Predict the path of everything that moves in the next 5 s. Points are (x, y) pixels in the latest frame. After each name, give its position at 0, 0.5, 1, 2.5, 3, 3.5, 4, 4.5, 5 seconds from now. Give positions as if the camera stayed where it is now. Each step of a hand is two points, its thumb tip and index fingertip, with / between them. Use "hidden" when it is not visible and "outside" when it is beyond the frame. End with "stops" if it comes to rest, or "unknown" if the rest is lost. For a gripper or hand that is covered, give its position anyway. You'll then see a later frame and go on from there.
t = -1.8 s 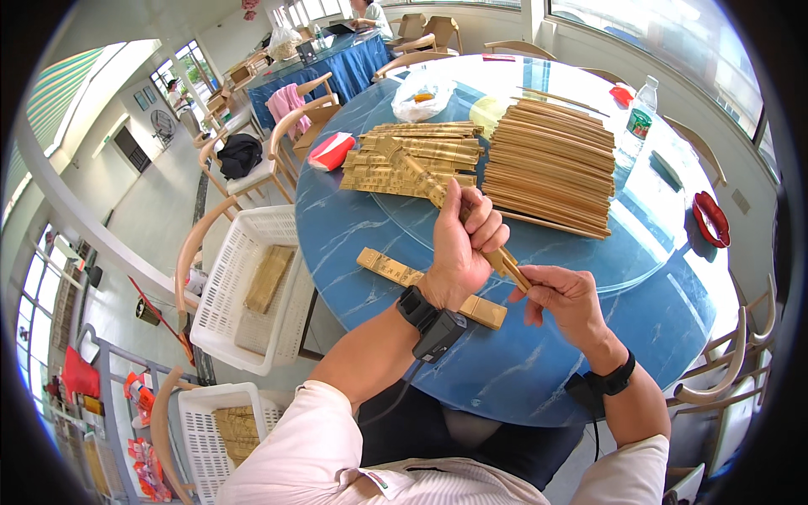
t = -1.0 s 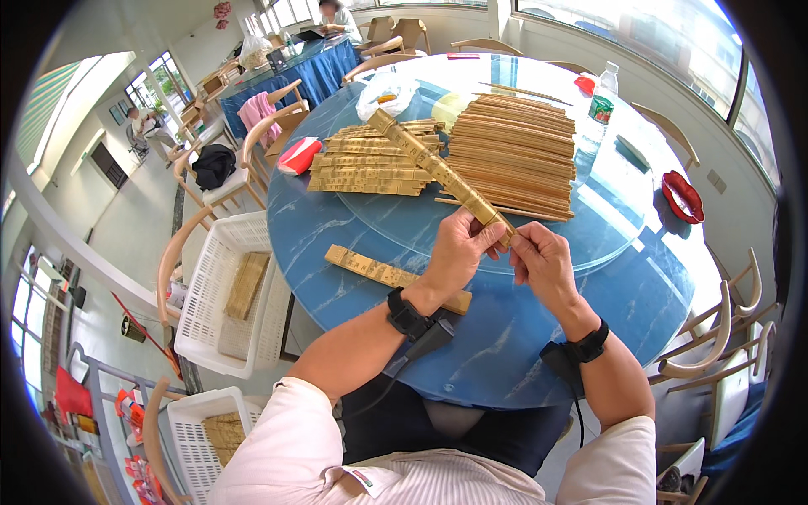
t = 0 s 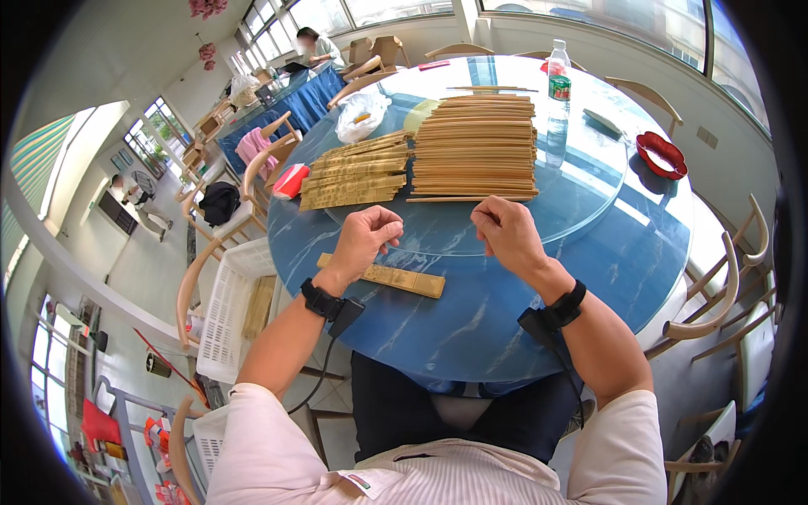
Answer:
pair of wooden chopsticks: hidden (465, 201) (467, 200) (481, 189) (497, 211) (492, 233) (505, 211) (487, 202) (490, 204)
gold paper chopstick sleeve: (381, 275) (381, 275) (381, 275) (381, 275) (380, 274) (427, 235) (443, 188) (394, 173) (390, 173)
left hand: (401, 224)/(402, 226) (418, 247)/(419, 246) (416, 209)/(418, 190) (424, 249)/(418, 217) (416, 296)/(425, 268) (453, 244)/(452, 214) (457, 195)/(463, 204) (409, 179)/(412, 189) (409, 181)/(411, 191)
right hand: (479, 215)/(478, 224) (486, 207)/(487, 218) (517, 180)/(515, 190) (482, 196)/(482, 204) (486, 184)/(477, 199) (456, 233)/(469, 232) (484, 192)/(490, 199) (481, 212)/(481, 209) (484, 210)/(486, 209)

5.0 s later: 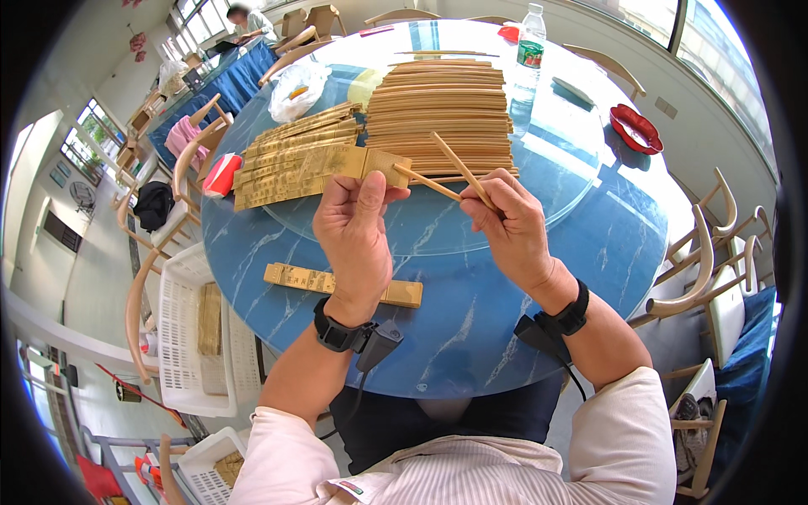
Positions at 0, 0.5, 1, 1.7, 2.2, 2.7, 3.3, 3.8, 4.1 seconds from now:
pair of wooden chopsticks: (475, 194) (467, 207) (439, 212) (455, 236) (451, 266) (412, 243) (408, 233) hidden hidden
gold paper chopstick sleeve: (343, 160) (347, 155) (347, 149) (387, 149) (371, 182) (322, 188) (322, 197) (355, 203) (370, 164)
left hand: (375, 173)/(377, 186) (382, 180)/(383, 187) (367, 172)/(371, 178) (413, 187)/(416, 196) (374, 163)/(399, 169) (320, 168)/(341, 177) (295, 172)/(314, 175) (351, 175)/(375, 189) (423, 188)/(427, 186)
right hand: (466, 201)/(468, 200) (460, 209)/(456, 213) (442, 227)/(450, 246) (451, 221)/(431, 259) (427, 257)/(417, 266) (432, 254)/(424, 271) (435, 248)/(415, 230) (430, 256)/(429, 263) (448, 222)/(450, 234)

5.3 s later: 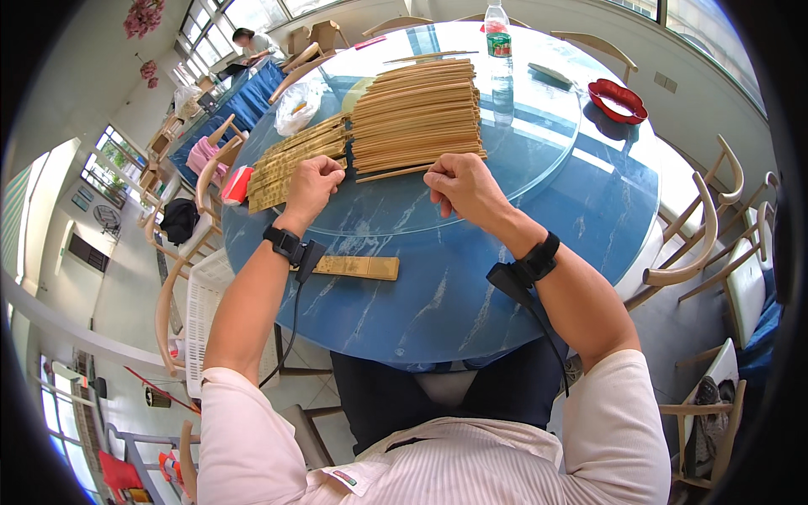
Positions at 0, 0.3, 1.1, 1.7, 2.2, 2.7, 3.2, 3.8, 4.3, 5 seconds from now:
pair of wooden chopsticks: (410, 172) (414, 169) (442, 178) (446, 167) (430, 217) (448, 181) (427, 167) (422, 178) (407, 184) (415, 196)
gold paper chopstick sleeve: (338, 265) (338, 265) (338, 265) (337, 265) (357, 244) (382, 179) (349, 158) (333, 158) (350, 157) (353, 161)
left hand: (342, 173)/(342, 174) (363, 178)/(362, 168) (369, 191)/(364, 185) (369, 282)/(377, 253) (381, 263)/(386, 228) (401, 195)/(410, 201) (363, 168)/(369, 174) (352, 166)/(359, 171) (361, 171)/(364, 178) (430, 202)/(434, 199)
right hand: (430, 176)/(433, 189) (461, 143)/(462, 157) (416, 182)/(421, 169) (431, 143)/(426, 157) (397, 228)/(410, 223) (415, 182)/(430, 178) (432, 172)/(437, 175) (426, 188)/(432, 186) (419, 196)/(424, 201) (419, 187)/(422, 188)

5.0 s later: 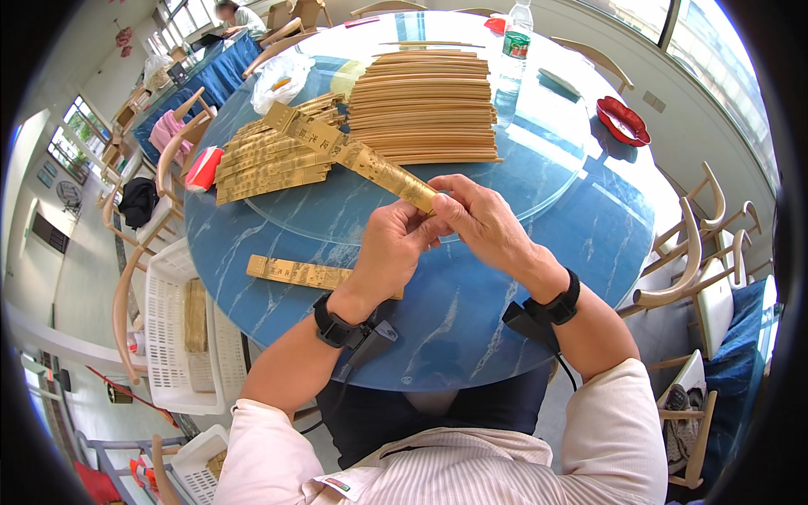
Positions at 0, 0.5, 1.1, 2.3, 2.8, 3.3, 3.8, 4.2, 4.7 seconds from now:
pair of wooden chopsticks: (437, 208) (397, 214) (400, 221) hidden hidden hidden hidden hidden hidden
gold paper chopstick sleeve: (351, 154) (304, 174) (296, 183) (313, 190) (339, 176) (344, 186) (254, 97) hidden hidden
left hand: (447, 214)/(448, 210) (296, 149)/(318, 144) (292, 152)/(319, 165) (316, 161)/(356, 174) (269, 156)/(286, 147) (326, 174)/(336, 178) (251, 91)/(262, 101) (286, 175)/(287, 181) (302, 177)/(297, 177)
right hand: (435, 195)/(431, 193) (427, 224)/(426, 224) (424, 229)/(413, 224) (418, 225)/(419, 246) (446, 195)/(447, 207) (439, 196)/(444, 208) (429, 189)/(432, 201) (433, 196)/(437, 205) (442, 188)/(447, 188)

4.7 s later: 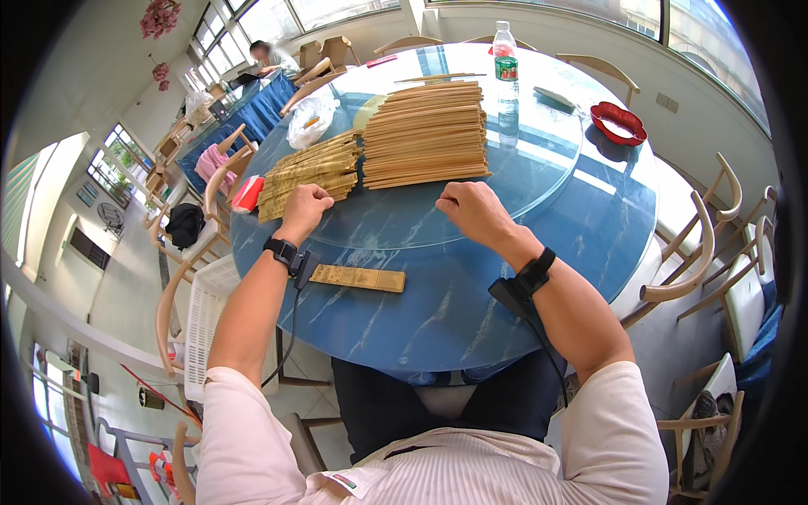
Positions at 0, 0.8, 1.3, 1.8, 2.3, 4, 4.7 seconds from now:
pair of wooden chopsticks: (427, 181) (427, 181) (418, 189) (426, 202) (478, 179) (444, 190) (441, 198)
gold paper chopstick sleeve: (346, 276) (346, 276) (346, 276) (346, 276) (346, 276) (342, 176) (345, 172)
left hand: (330, 200)/(325, 200) (339, 177)/(341, 172) (372, 199)/(371, 193) (374, 217)/(372, 211) (378, 275)/(378, 248) (359, 176)/(369, 178) (372, 180)/(379, 181)
right hand: (439, 200)/(446, 201) (440, 204)/(447, 206) (463, 178)/(469, 184) (446, 184)/(447, 177) (455, 149)/(453, 170) (439, 197)/(447, 192) (432, 203)/(436, 201)

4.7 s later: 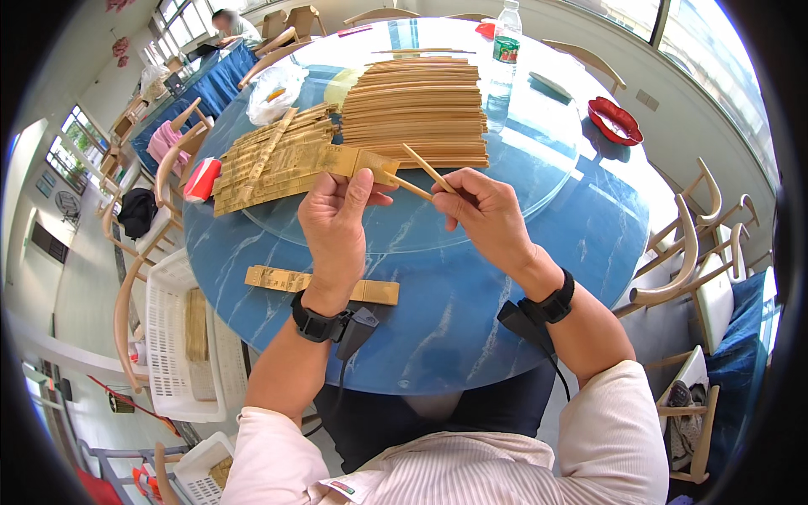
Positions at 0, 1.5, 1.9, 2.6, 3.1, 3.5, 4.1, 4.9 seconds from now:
pair of wooden chopsticks: (447, 196) (436, 227) (384, 224) (371, 220) (438, 226) hidden hidden hidden
gold paper chopstick sleeve: (326, 158) (356, 165) (283, 187) (275, 185) (331, 205) (348, 207) (356, 165) hidden
gold paper chopstick sleeve: (264, 153) (264, 153) (264, 153) (264, 153) (264, 153) (264, 153) (264, 153) (277, 136)
left hand: (366, 172)/(372, 172) (395, 179)/(411, 175) (259, 158)/(280, 166) (265, 151)/(288, 149) (275, 163)/(304, 177) (297, 162)/(334, 175) (384, 172)/(388, 177) (274, 166)/(261, 147)
right hand: (435, 200)/(438, 197) (424, 206)/(423, 190) (417, 246)/(415, 243) (413, 237)/(408, 240) (470, 166)/(427, 188) (425, 193)/(401, 226) (427, 202)/(433, 223) (430, 208)/(435, 213)

